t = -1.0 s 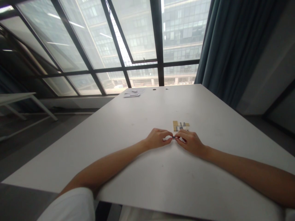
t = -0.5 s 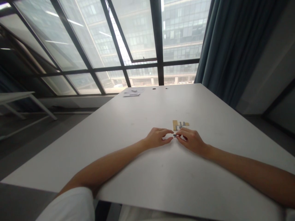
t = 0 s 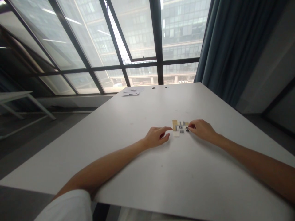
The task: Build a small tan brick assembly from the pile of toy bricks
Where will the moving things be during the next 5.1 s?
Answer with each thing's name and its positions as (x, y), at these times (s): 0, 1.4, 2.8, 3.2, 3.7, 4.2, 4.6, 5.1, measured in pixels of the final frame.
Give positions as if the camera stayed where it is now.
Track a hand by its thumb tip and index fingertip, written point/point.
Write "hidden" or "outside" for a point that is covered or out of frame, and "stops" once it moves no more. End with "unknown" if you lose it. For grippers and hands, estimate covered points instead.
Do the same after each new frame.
right hand: (190, 128)/(189, 129) (189, 133)/(191, 135) stops

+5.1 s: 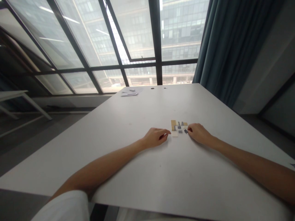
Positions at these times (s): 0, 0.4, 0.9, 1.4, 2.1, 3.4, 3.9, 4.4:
left hand: (166, 135)/(170, 134) (166, 135)/(170, 135) (167, 136)/(171, 135) (167, 136)/(170, 135) (167, 136)/(170, 135) (165, 135)/(169, 134) (160, 127)/(159, 118) (161, 129)/(159, 121)
right hand: (189, 131)/(189, 134) (188, 127)/(186, 129) (188, 129)/(185, 132) (189, 129)/(187, 131) (189, 132)/(189, 135) (187, 128)/(189, 131) (198, 116)/(199, 112) (196, 119)/(197, 119)

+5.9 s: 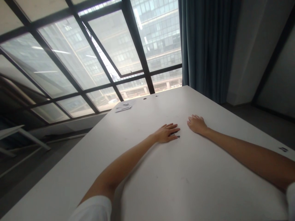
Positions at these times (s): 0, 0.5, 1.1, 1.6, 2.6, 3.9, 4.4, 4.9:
left hand: (177, 138)/(180, 129) (169, 144)/(171, 131) (167, 135)/(169, 126) (176, 140)/(178, 129) (163, 140)/(165, 131) (143, 136)/(144, 129) (138, 138)/(139, 130) (141, 147)/(145, 138)
right hand: (188, 121)/(189, 121) (188, 121)/(190, 121) (189, 121)/(190, 121) (188, 121)/(188, 120) (168, 114)/(169, 114) (171, 118)/(172, 118) stops

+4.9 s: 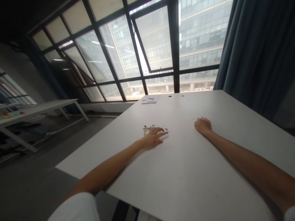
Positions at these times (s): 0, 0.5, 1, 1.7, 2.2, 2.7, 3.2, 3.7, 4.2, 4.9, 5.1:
left hand: (163, 141)/(168, 133) (150, 130)/(152, 127) (151, 127)/(152, 127) (146, 125)/(148, 125) (149, 126)/(151, 126) (150, 127)/(152, 127) (148, 126)/(149, 127) (147, 125)/(147, 125) (147, 122)/(149, 123) (147, 135)/(150, 133) (145, 133)/(148, 131)

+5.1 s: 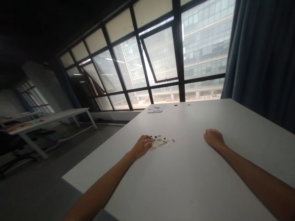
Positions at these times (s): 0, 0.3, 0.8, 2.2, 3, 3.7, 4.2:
long tan brick: hidden hidden hidden (165, 148) (197, 147) (199, 146) (199, 143)
left hand: (151, 144)/(155, 141) (150, 148)/(152, 142) (150, 146)/(151, 145) (163, 150)/(163, 148) (194, 147)/(195, 146) (197, 148)/(198, 145) (196, 144)/(197, 142)
right hand: (206, 133)/(207, 134) (206, 133)/(207, 134) (206, 133)/(207, 134) (205, 132)/(205, 132) (202, 150)/(199, 148) (201, 147)/(200, 147) (202, 145)/(202, 145)

